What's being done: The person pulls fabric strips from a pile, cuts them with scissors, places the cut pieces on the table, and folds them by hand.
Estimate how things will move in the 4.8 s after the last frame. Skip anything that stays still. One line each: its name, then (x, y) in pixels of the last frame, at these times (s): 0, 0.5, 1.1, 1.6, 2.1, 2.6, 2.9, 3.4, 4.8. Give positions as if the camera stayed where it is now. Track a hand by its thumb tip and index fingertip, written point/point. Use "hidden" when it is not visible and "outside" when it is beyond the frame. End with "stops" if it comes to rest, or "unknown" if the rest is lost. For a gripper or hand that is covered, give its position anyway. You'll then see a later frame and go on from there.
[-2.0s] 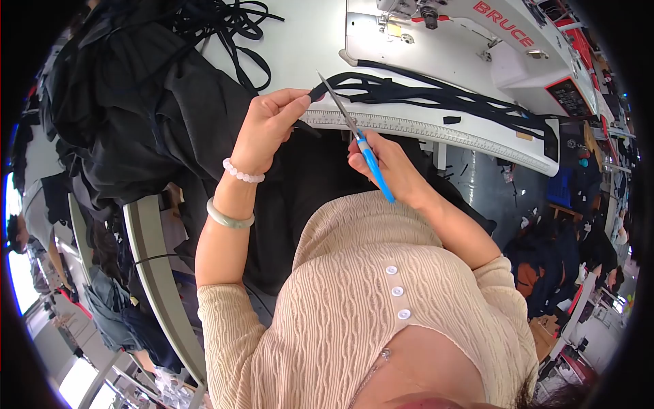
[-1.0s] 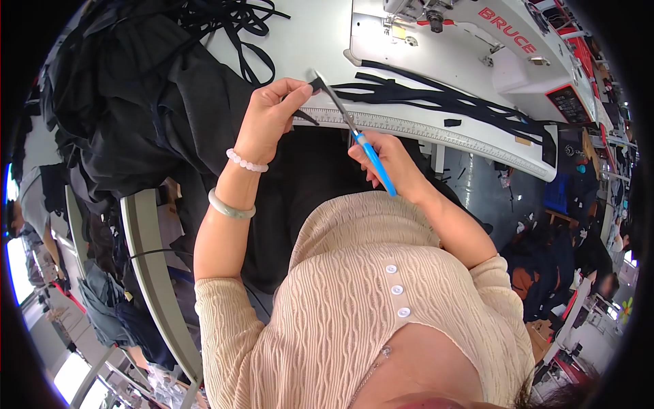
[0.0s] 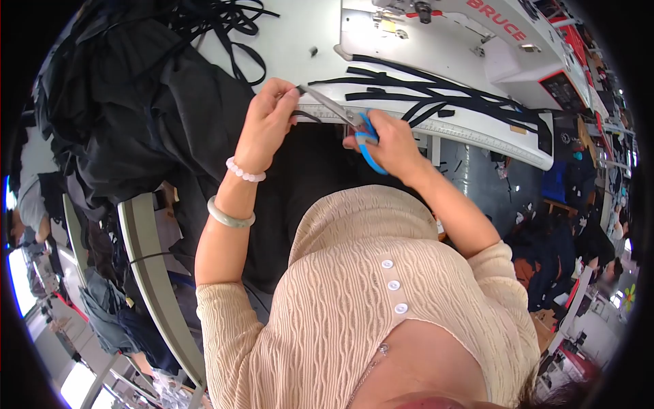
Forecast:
blue-handled scissors: (349, 123) (403, 78) (416, 169) (408, 161) (405, 20) (405, 54) (392, 67) (417, 61) hidden
long black fabric strips: (298, 92) (302, 92) (338, 109) (323, 114) (318, 110) (334, 89) (317, 109) (355, 54) hidden
single cut black fabric strip: (424, 112) (424, 112) (490, 139) (499, 140) (408, 78) (386, 93) (393, 89) hidden hidden
left hand: (297, 90)/(299, 97) (300, 90)/(303, 98) (337, 103)/(334, 120) (321, 106)/(322, 124) (316, 100)/(319, 124) (331, 83)/(341, 103) (385, 124)/(387, 125) (347, 48)/(353, 45) (143, 8)/outside
right hand: (347, 144)/(368, 129) (400, 92)/(415, 82) (428, 172)/(430, 161) (426, 163)/(427, 154) (425, 42)/(430, 27) (426, 70)/(427, 54) (409, 80)/(410, 65) (417, 76)/(426, 60) unknown

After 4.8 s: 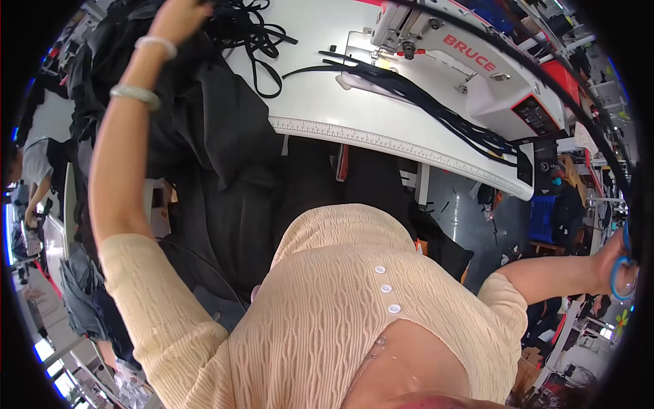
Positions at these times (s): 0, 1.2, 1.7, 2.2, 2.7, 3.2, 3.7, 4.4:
blue-handled scissors: (625, 261) (577, 138) (581, 132) (562, 163) (557, 173) (540, 166) (365, 148) (354, 142)
long black fabric strips: (521, 59) (474, 151) (457, 118) (417, 127) (404, 120) (386, 99) (329, 86) (325, 89)
left hand: (201, 9)/outside (294, 143)/(301, 90) (376, 132)/(378, 152) (316, 109)/(318, 125) (306, 97)/(306, 108) (315, 94)/(313, 89) (323, 95)/(313, 88) (322, 92)/(321, 91)

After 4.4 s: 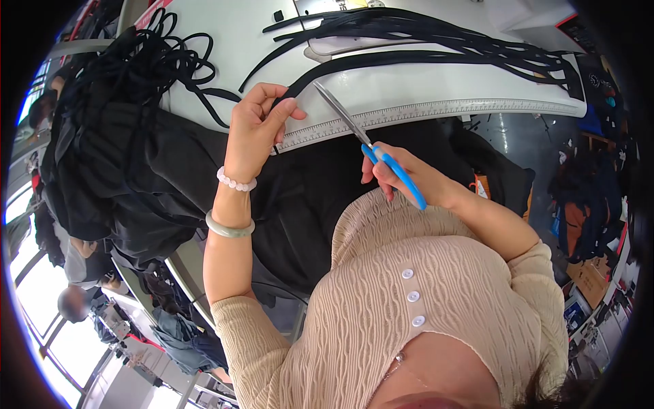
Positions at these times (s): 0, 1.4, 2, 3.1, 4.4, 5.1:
blue-handled scissors: (368, 146) (361, 153) (378, 109) (410, 119) (380, 196) (408, 135)
long black fabric strips: (294, 89) (296, 104) (310, 121) (342, 159) (325, 184) (383, 192)
left hand: (292, 98)/(291, 94) (277, 138)/(286, 128) (298, 136)/(297, 106) (334, 170)/(332, 155) (325, 182)/(329, 185) (379, 200)/(371, 181)
right hand: (368, 171)/(376, 176) (367, 167)/(369, 185) (349, 172)/(367, 150) (357, 159)/(375, 135) (378, 229)/(394, 205) (403, 190)/(406, 175)

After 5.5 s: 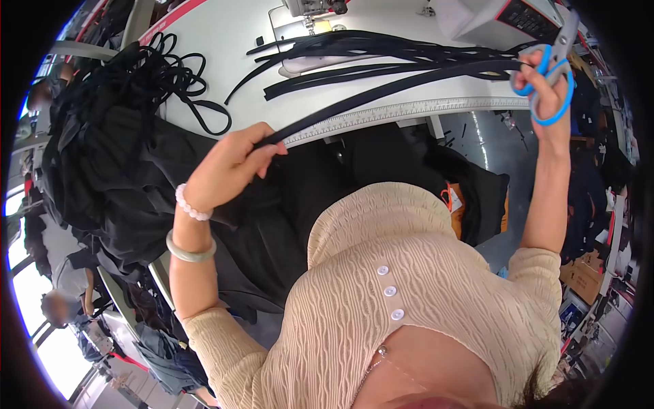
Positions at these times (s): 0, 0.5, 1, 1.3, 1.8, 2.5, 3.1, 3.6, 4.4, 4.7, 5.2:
blue-handled scissors: (552, 70) (595, 102) hidden hidden (600, 87) (543, 66) (550, 87) (299, 150) (285, 142) (278, 149) (285, 135)
long black fabric strips: (393, 88) (342, 41) (430, 110) (535, 126) (397, 28) (362, 58) (324, 71) (237, 98) (228, 106) (230, 115) (267, 188)
left hand: (276, 148)/(277, 154) (112, 158)/(114, 147) (140, 212)/(134, 189) (485, 154)/(477, 29) (204, 80)/(212, 105) (227, 100)/(225, 108) (215, 106)/(216, 114) (226, 106)/(233, 117) (224, 115)/(236, 123) (228, 122)/(239, 132) (271, 193)/(261, 182)
right hand: (527, 67)/(527, 56) (587, 85)/(589, 83) unknown

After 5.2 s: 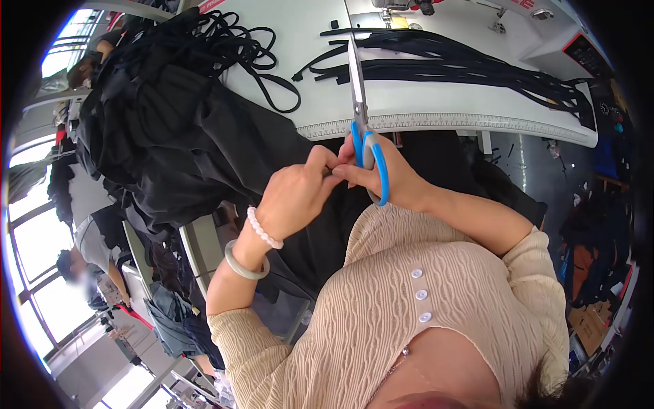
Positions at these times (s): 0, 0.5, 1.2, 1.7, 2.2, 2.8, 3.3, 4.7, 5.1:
blue-handled scissors: (362, 123) (573, 114) hidden (626, 156) (613, 133) (604, 116) (432, 126) (395, 91) (379, 141)
long black fabric strips: (333, 172) (388, 95) hidden (459, 88) (455, 76) (440, 73) (324, 72) (357, 115) (329, 90)
left hand: (335, 178)/(327, 164) (238, 77)/(240, 70) unknown
right hand: (338, 168)/(347, 159) (510, 146)/(520, 109) unknown

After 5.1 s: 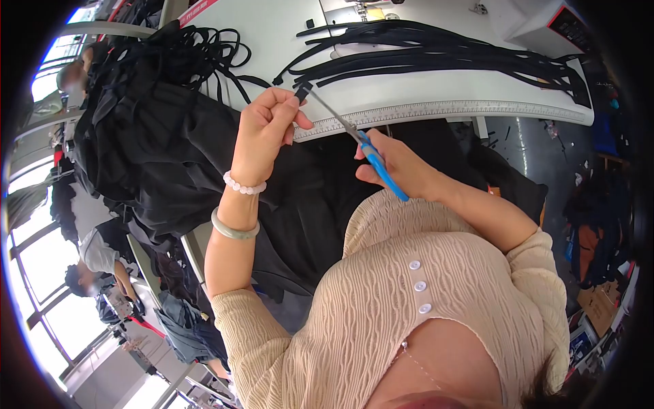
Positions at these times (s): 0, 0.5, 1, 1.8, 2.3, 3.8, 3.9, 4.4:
blue-handled scissors: (360, 138) (357, 140) (400, 85) hidden hidden (356, 121) (359, 118) (342, 133)
long black fabric strips: (301, 93) (312, 115) (339, 125) (417, 27) (454, 56) (308, 76) (302, 82) (278, 82)
left hand: (295, 97)/(302, 105) (309, 116)/(311, 118) (319, 136)/(319, 131) unknown
right hand: (353, 173)/(368, 158) (350, 167)/(372, 166) (369, 122)/(374, 111) unknown

